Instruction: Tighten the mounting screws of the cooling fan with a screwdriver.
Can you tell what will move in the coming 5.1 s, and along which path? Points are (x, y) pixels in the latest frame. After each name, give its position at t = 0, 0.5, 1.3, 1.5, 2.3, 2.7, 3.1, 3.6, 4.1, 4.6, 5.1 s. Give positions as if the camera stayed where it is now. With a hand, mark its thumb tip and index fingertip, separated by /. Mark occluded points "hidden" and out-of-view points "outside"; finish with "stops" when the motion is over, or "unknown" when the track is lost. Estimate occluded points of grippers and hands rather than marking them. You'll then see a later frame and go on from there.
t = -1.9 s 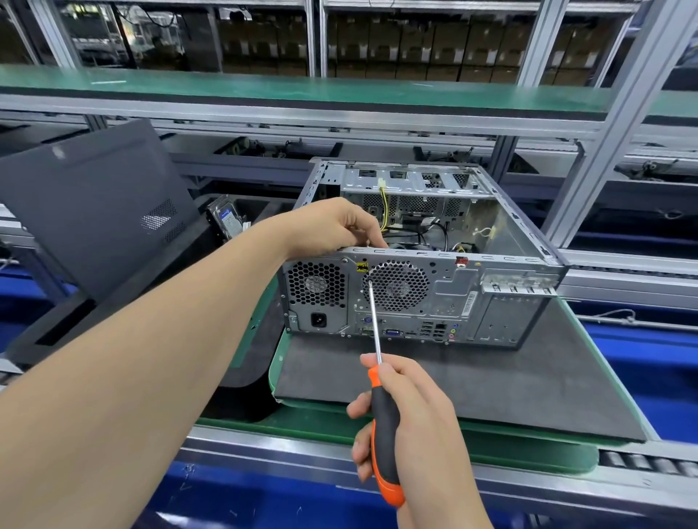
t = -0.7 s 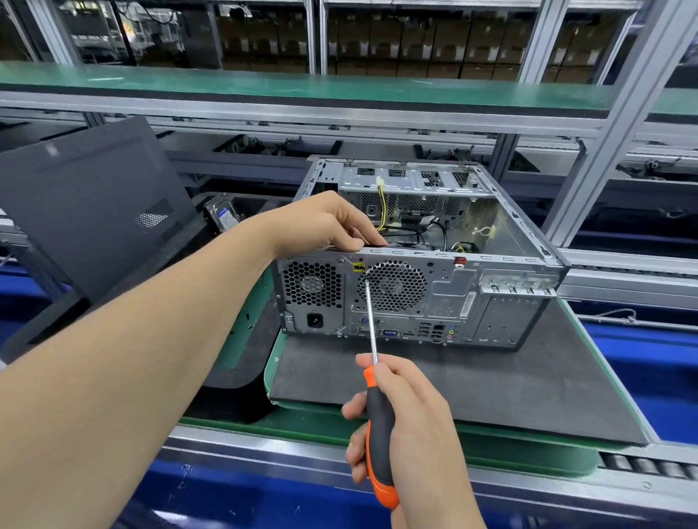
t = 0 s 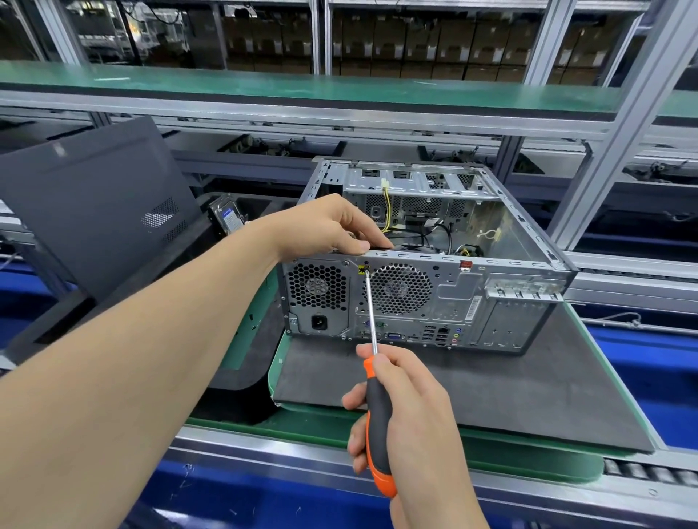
orange and black screwdriver: (376, 385) (375, 382) (376, 367) (377, 368) (373, 370) (369, 366) (369, 366) (370, 357) (369, 352) (353, 363) (364, 354)
left hand: (363, 245)/(389, 248) (361, 245)/(389, 247) (357, 264)/(379, 249) (355, 267)/(376, 251) (360, 268)/(378, 247) (364, 269)/(376, 248) (360, 263)/(378, 248) (369, 257)/(385, 246) (365, 244)/(381, 246) stops
right hand: (372, 356)/(351, 353) (373, 352)/(352, 349) (375, 353)/(351, 351) (377, 355)/(353, 352) (373, 353)/(349, 348) (372, 346)/(348, 341) (367, 347)/(343, 343) (339, 354)/(351, 359) (348, 330)/(326, 374) (346, 335)/(319, 361) (358, 340)/(335, 380)

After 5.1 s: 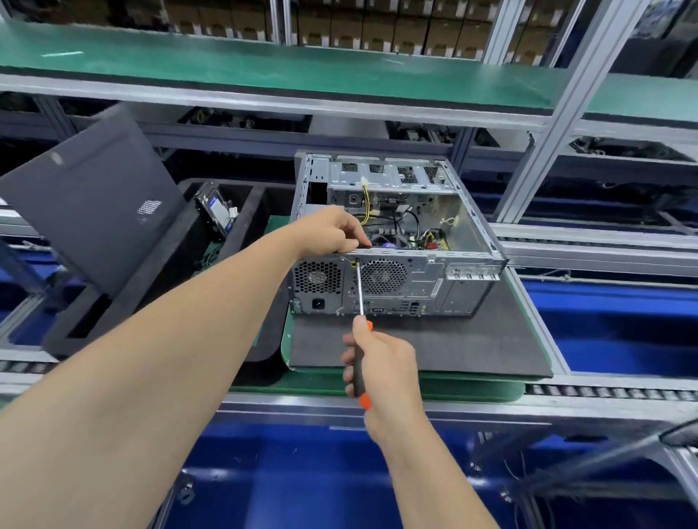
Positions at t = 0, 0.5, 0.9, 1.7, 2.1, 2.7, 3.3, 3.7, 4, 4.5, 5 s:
orange and black screwdriver: (363, 330) (370, 327) (372, 331) (369, 325) (371, 331) (380, 318) (358, 323) (365, 325) (367, 322) (368, 319) (368, 312)
left hand: (350, 244)/(366, 250) (354, 253)/(366, 252) (355, 257)/(365, 251) (350, 257)/(367, 243) (349, 257)/(366, 243) (351, 257)/(365, 243) (351, 257)/(366, 244) (352, 255)/(366, 240) (352, 255)/(366, 244) (343, 258)/(365, 241) (342, 263)/(367, 240)
right hand: (358, 321)/(344, 350) (359, 316)/(359, 352) (373, 314)/(357, 330) (360, 316)/(356, 348) (375, 312)/(341, 324) (378, 305)/(353, 309) (367, 302)/(344, 314) (349, 310)/(348, 316) (356, 317)/(365, 318) (364, 326)/(380, 315) (368, 311)/(373, 317)

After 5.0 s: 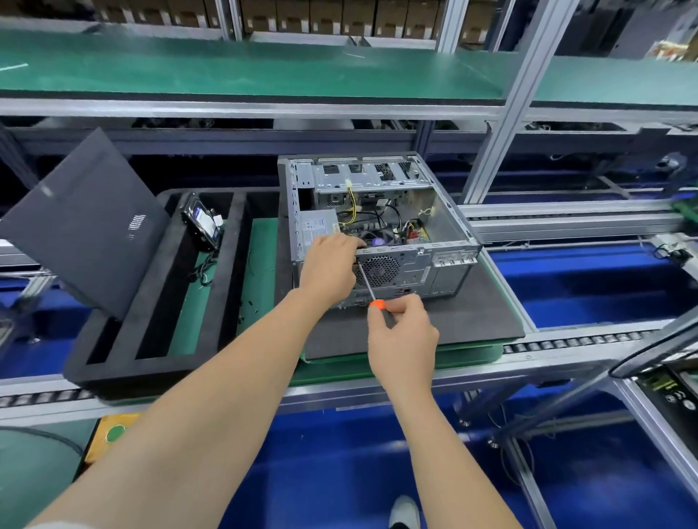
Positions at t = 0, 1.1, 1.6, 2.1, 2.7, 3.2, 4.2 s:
orange and black screwdriver: (378, 305) (378, 315) (383, 310) (375, 314) (376, 320) (388, 353) (303, 313)
left hand: (342, 263)/(362, 240) (342, 263)/(361, 241) (341, 264)/(362, 241) (342, 262)/(361, 241) (342, 261)/(361, 238) (349, 260)/(359, 237) (225, 303)/(238, 295)
right hand: (378, 304)/(383, 309) (378, 309)/(380, 328) (385, 308)/(370, 313) (377, 307)/(373, 335) (379, 316)/(357, 317) (387, 344)/(367, 357) (297, 311)/(294, 326)

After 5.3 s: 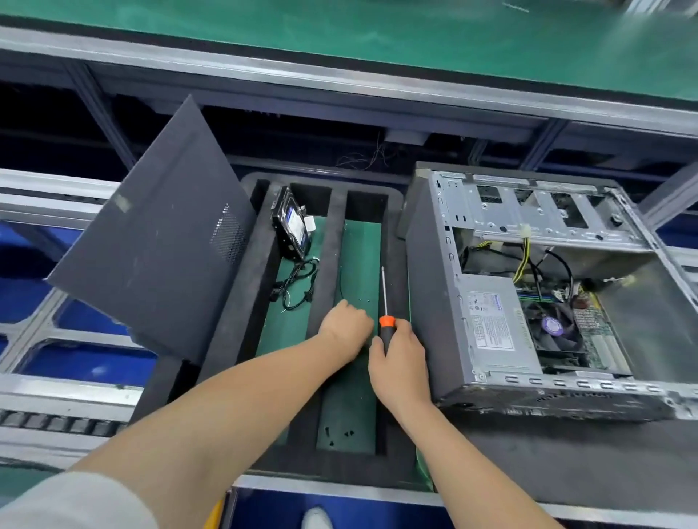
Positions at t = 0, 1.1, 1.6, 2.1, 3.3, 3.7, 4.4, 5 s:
orange and black screwdriver: (387, 322) outside outside outside (617, 524) outside outside (608, 528)
small black screw: hidden (587, 400) (576, 443) (586, 432) (597, 424) (611, 435) (629, 444) (602, 426)
left hand: (352, 329)/(354, 331) (589, 392)/(624, 405) (578, 437)/(583, 438) (592, 434)/(600, 431) (588, 426)/(596, 426) (590, 441)/(598, 429) (662, 367)/(609, 364) (618, 365)/(579, 352)
right hand: (378, 338)/(387, 328) outside/(672, 491) outside outside/(636, 517) outside/(621, 498) outside outside outside

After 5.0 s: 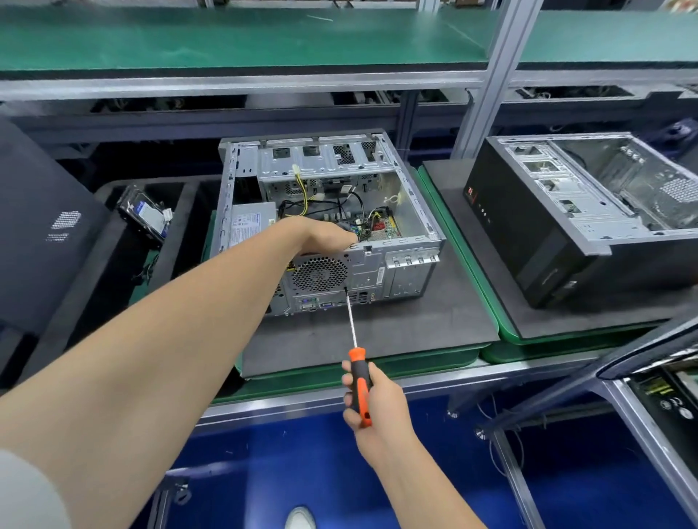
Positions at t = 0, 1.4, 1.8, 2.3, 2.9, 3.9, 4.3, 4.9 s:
orange and black screwdriver: (358, 359) (356, 355) (362, 353) (370, 349) (360, 343) (362, 354) (356, 342) (373, 346)
left hand: (349, 243)/(342, 247) (344, 246)/(341, 259) (345, 246)/(343, 258) (333, 244)/(337, 243) (346, 246)/(337, 250) (338, 243)/(339, 243) (337, 244)/(326, 248) (341, 243)/(337, 249)
right hand: (367, 363)/(339, 369) (351, 348)/(345, 367) (366, 342)/(349, 363) (368, 340)/(364, 373) (365, 340)/(356, 372) (357, 343)/(347, 364) (359, 338)/(347, 368) (365, 341)/(372, 372)

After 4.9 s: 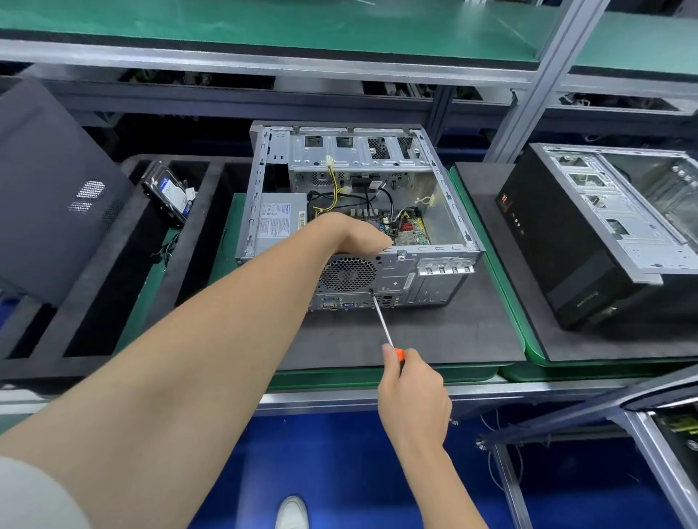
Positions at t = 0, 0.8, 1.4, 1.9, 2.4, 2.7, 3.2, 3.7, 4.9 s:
orange and black screwdriver: (397, 354) (381, 351) (387, 342) (385, 349) (388, 360) (385, 362) (387, 361) (290, 365) (214, 258)
left hand: (372, 243)/(369, 250) (374, 243)/(369, 259) (372, 239)/(375, 236) (381, 244)/(370, 263) (373, 239)/(376, 237) (381, 245)/(373, 256) (382, 238)/(375, 239) (223, 188)/(242, 206) (214, 307)/(214, 300)
right hand: (390, 349)/(393, 382) (384, 339)/(367, 369) (391, 344)/(385, 379) (380, 340)/(374, 375) (372, 338)/(381, 367) (389, 336)/(358, 360) (390, 335)/(363, 354) (286, 346)/(279, 368) (210, 268)/(214, 255)

